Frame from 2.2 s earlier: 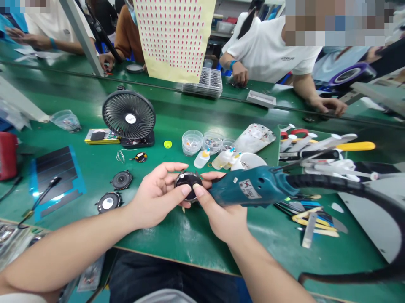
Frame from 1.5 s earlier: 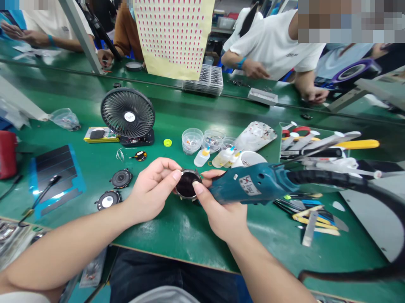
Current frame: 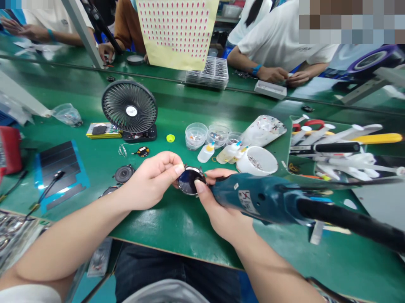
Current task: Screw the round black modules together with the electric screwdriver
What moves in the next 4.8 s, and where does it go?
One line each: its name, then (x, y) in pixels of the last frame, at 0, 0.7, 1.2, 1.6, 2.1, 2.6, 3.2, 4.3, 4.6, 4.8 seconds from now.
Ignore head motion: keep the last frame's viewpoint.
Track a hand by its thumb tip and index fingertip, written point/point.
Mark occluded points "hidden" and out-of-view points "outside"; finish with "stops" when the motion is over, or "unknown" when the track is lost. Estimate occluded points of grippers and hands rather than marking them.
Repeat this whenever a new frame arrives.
teal electric screwdriver: (249, 197) (247, 193) (247, 188) (254, 180) (284, 180) (283, 183) (272, 185) (284, 188) (277, 185) (273, 185)
round black watch module: (190, 181) (190, 182) (190, 179) (183, 167) (176, 213) (179, 213) stops
left hand: (192, 166)/(181, 170) (188, 170)/(194, 177) (188, 161)/(194, 179) (180, 166)/(186, 163) (182, 227)/(180, 203) (187, 228)/(179, 201) (186, 227)/(181, 200) (190, 232)/(179, 200) (185, 227)/(182, 205) (186, 228)/(182, 204)
right hand: (199, 180)/(208, 176) (197, 182)/(207, 176) (199, 178)/(210, 174) (204, 174)/(216, 169) (218, 174)/(228, 167) (204, 185)/(216, 183) (198, 187)/(209, 181) (198, 185)/(213, 182) (195, 185)/(209, 181) (195, 186)/(207, 181)

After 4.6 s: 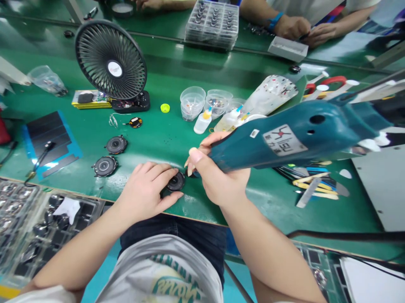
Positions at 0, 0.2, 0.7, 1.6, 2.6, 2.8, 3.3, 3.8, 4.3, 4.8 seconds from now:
teal electric screwdriver: (277, 141) (273, 141) (273, 145) (267, 141) (277, 139) (269, 139) (243, 131) (234, 131) (230, 130) (234, 130)
left hand: (180, 192)/(177, 173) (180, 193)/(177, 173) (180, 192)/(178, 172) (180, 192)/(178, 172) (174, 185)/(171, 164) (168, 166)/(167, 152) (174, 169)/(174, 168) (175, 174)/(173, 175) (173, 150)/(170, 151) (173, 194)/(186, 179)
right hand: (187, 147)/(202, 144) (187, 148)/(200, 144) (185, 152)/(196, 147) (184, 151)/(195, 151) (198, 142)/(216, 136) (199, 142)/(213, 136) (200, 137)/(209, 136) (199, 138)/(204, 137) (197, 139)/(202, 135) (197, 137)/(204, 138)

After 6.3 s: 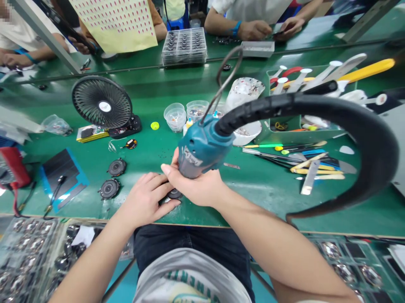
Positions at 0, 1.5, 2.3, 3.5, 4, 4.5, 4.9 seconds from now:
teal electric screwdriver: (199, 150) (245, 133) (242, 130) (223, 139) (179, 141) (206, 138) (244, 123)
left hand: (176, 199)/(177, 185) (176, 191)/(173, 177) (166, 170)/(158, 173) (179, 202)/(171, 183) (179, 202)/(174, 176) (179, 203)/(170, 184) (179, 187)/(174, 178)
right hand: (164, 166)/(176, 166) (180, 147)/(192, 142) (185, 140)/(198, 138) (168, 153)/(181, 148) (150, 168)/(161, 162) (160, 157)/(173, 159) (182, 140)/(196, 136)

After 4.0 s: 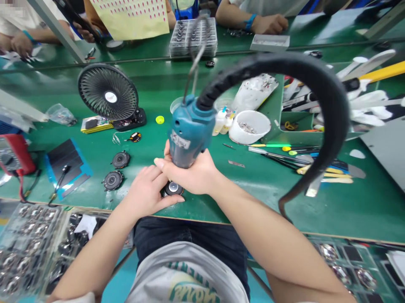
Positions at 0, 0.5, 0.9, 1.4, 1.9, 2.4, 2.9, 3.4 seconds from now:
teal electric screwdriver: (187, 136) (216, 134) (258, 120) (246, 122) (234, 125) (212, 137) (231, 124) (234, 124)
round black watch module: (173, 188) (174, 188) (175, 185) (170, 186) (165, 186) (137, 170) (105, 172) (56, 185)
left hand: (182, 198)/(178, 172) (182, 198)/(174, 179) (183, 183)/(178, 173) (179, 177)/(171, 168) (169, 194)/(164, 173) (130, 177)/(139, 160) (84, 166)/(109, 164) (49, 180)/(63, 178)
right hand: (157, 162)/(167, 157) (167, 152)/(180, 154) (191, 135)/(205, 132) (192, 133)/(204, 132) (190, 135)/(201, 133) (185, 132)/(199, 132) (180, 138)/(201, 129) (183, 139)/(201, 130)

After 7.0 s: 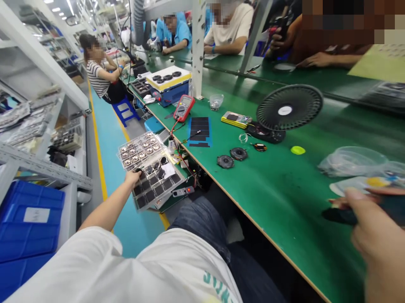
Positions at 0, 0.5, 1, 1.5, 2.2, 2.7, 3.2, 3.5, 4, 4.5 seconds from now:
round black watch module: (139, 173) (260, 194) (324, 225) (321, 223) (307, 221) (295, 213) (283, 219) (293, 227) stops
left hand: (148, 167)/(145, 166) (274, 200)/(253, 175) (345, 242)/(324, 208) (338, 239)/(323, 210) (324, 234)/(308, 205) (300, 223)/(302, 207) (266, 215)/(290, 214) (286, 239)/(306, 214) (287, 240)/(306, 210) (282, 238)/(302, 210)

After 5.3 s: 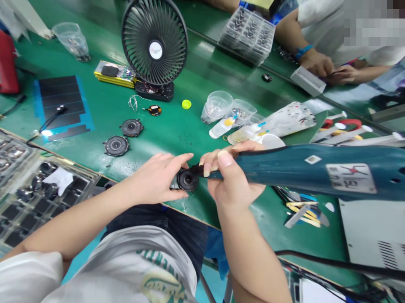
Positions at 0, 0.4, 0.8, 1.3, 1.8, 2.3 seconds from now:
teal electric screwdriver: (320, 170) (300, 164) (269, 138) (290, 152) (338, 169) (317, 166)
left hand: (184, 192)/(192, 157) (185, 192)/(192, 157) (184, 191)/(191, 159) (184, 192)/(192, 158) (189, 189)/(186, 158) (188, 186)/(185, 166)
right hand: (215, 149)/(236, 149) (206, 149)/(227, 147) (187, 145)/(199, 150) (196, 146)/(210, 150) (228, 145)/(244, 152) (217, 151)/(231, 150)

